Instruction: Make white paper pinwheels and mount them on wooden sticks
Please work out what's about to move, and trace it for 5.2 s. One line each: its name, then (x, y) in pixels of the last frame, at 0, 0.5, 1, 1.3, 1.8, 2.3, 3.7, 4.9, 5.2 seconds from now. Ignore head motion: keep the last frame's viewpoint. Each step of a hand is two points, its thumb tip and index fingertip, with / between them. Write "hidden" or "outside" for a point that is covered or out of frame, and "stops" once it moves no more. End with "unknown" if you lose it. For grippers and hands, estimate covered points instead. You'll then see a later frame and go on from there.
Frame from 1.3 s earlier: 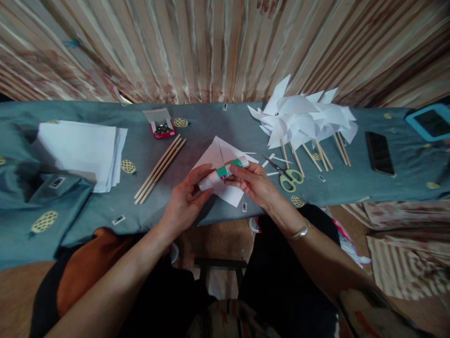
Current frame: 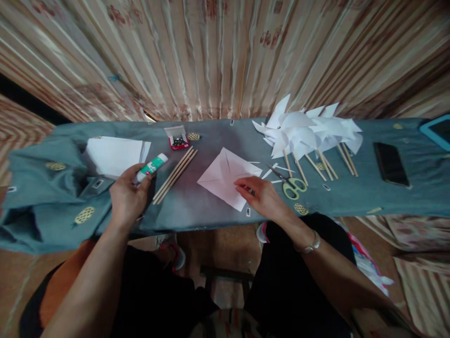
left hand: (151, 175)/(147, 166) (215, 203)/(222, 194) (225, 202)/(230, 198) (226, 196)/(229, 194) (227, 193)/(229, 185) (228, 190)/(231, 188) (227, 193)/(231, 190) (227, 200)/(228, 200) (228, 205)/(229, 204)
right hand: (236, 189)/(232, 188) (247, 198)/(235, 192) (251, 207)/(237, 192) (241, 201)/(237, 190) (236, 185)/(234, 187) (237, 184)/(235, 182) (251, 173)/(242, 160) (255, 188)/(240, 181) (243, 190)/(241, 191)

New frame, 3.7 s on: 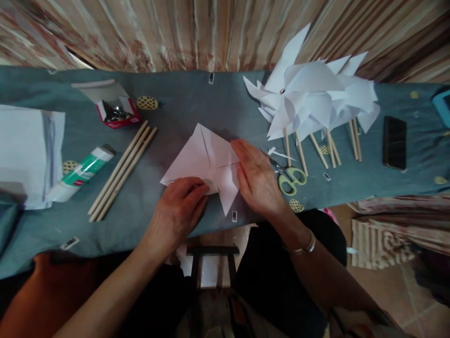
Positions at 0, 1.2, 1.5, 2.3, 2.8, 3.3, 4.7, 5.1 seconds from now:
slit white paper pinwheel sheet: (211, 167) (200, 173) (206, 178) stops
left hand: (205, 197)/(210, 191) (205, 209)/(206, 207) (206, 217)/(208, 213) (209, 217)/(219, 203) stops
right hand: (238, 167)/(225, 147) (243, 188)/(223, 179) (227, 194)/(224, 195) (222, 185)/(217, 190) (221, 185)/(217, 187) (220, 187)/(207, 185) (228, 188)/(207, 177) (223, 151)/(218, 128)

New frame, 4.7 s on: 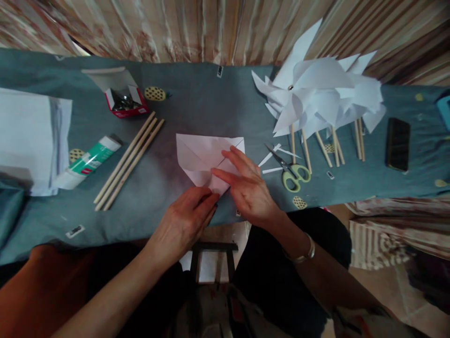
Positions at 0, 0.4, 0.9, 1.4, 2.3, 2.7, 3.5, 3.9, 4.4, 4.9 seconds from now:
slit white paper pinwheel sheet: (212, 169) (212, 169) (201, 162) (195, 161) (195, 167) (198, 173) stops
left hand: (214, 207)/(222, 198) (214, 206)/(225, 196) (180, 190)/(191, 177) (203, 203)/(205, 194) (197, 204)/(200, 202) (206, 212)/(207, 203) (201, 210)/(207, 205) (200, 213)/(213, 199) (200, 209)/(209, 195) (200, 208)/(209, 195)
right hand: (234, 181)/(214, 170) (230, 145)/(226, 122) (233, 147)/(230, 126) (235, 160)/(230, 148) (243, 187)/(224, 172) (226, 199)/(216, 200) (219, 189)/(217, 191) (211, 179)/(209, 183) stops

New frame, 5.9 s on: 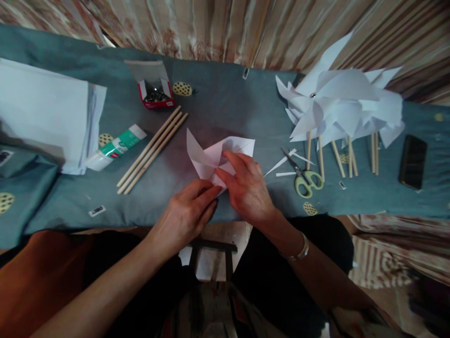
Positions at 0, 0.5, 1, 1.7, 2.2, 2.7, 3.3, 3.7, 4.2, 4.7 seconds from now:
left hand: (215, 201)/(226, 190) (217, 201)/(227, 191) (214, 201)/(224, 192) (187, 177)/(202, 168) (222, 210)/(225, 204) (220, 210)/(222, 205) (219, 209)/(221, 206) (222, 210)/(223, 204) (212, 210)/(226, 195) (212, 208)/(222, 197)
right hand: (227, 177)/(216, 172) (225, 179)/(215, 173) (248, 160)/(238, 141) (250, 178)/(247, 167) (246, 190)/(243, 175) (255, 191)/(237, 182) (256, 198)/(239, 192) (241, 190)/(234, 193) (225, 178)/(218, 181) (224, 177)/(214, 175)

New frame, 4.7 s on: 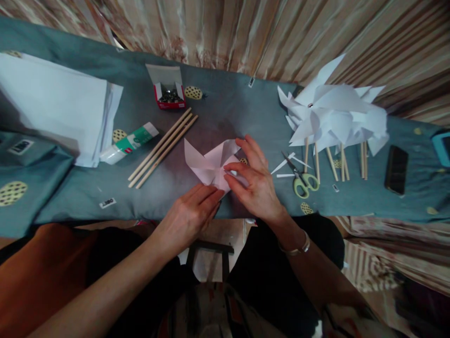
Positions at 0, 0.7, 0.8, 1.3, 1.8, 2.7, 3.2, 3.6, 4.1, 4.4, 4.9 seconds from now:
left hand: (219, 203)/(227, 194) (218, 201)/(225, 193) (219, 201)/(225, 193) (219, 201)/(225, 195) (219, 200)/(225, 193) (219, 204)/(223, 197) (185, 189)/(187, 181) (191, 191)/(190, 180) (195, 178)/(197, 169) (203, 171)/(203, 161) (207, 171)/(206, 165)
right hand: (230, 175)/(221, 173) (232, 180)/(219, 178) (233, 180)/(218, 178) (231, 180)/(216, 177) (230, 179)/(216, 177) (224, 179)/(215, 175) (224, 182)/(216, 177) (224, 193)/(216, 177) (227, 181)/(215, 174) stops

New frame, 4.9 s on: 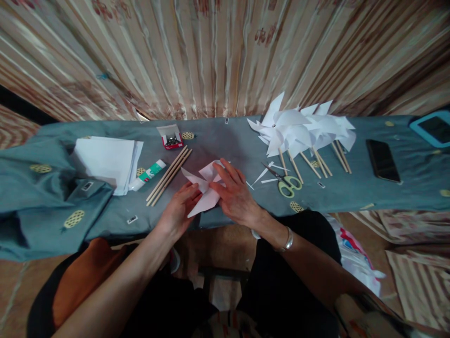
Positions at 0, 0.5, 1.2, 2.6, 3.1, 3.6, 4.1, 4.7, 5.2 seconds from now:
slit white paper pinwheel sheet: (209, 184) (201, 184) (208, 176) (218, 179) (220, 179) (219, 180) (207, 171) (214, 176) (213, 176)
left hand: (200, 185)/(200, 182) (205, 185)/(202, 183) (211, 177)/(210, 175) (221, 177)/(216, 174) (222, 178)/(217, 174) (221, 179)/(215, 174) (207, 173)/(206, 170) (215, 178)/(213, 176) (219, 177)/(213, 175)
right hand: (218, 193)/(209, 187) (212, 204)/(202, 187) (214, 200)/(209, 180) (224, 185)/(222, 187) (225, 186)/(226, 190) (224, 187)/(220, 188) (246, 172)/(250, 147) (235, 178)/(231, 174) (229, 185)/(230, 174)

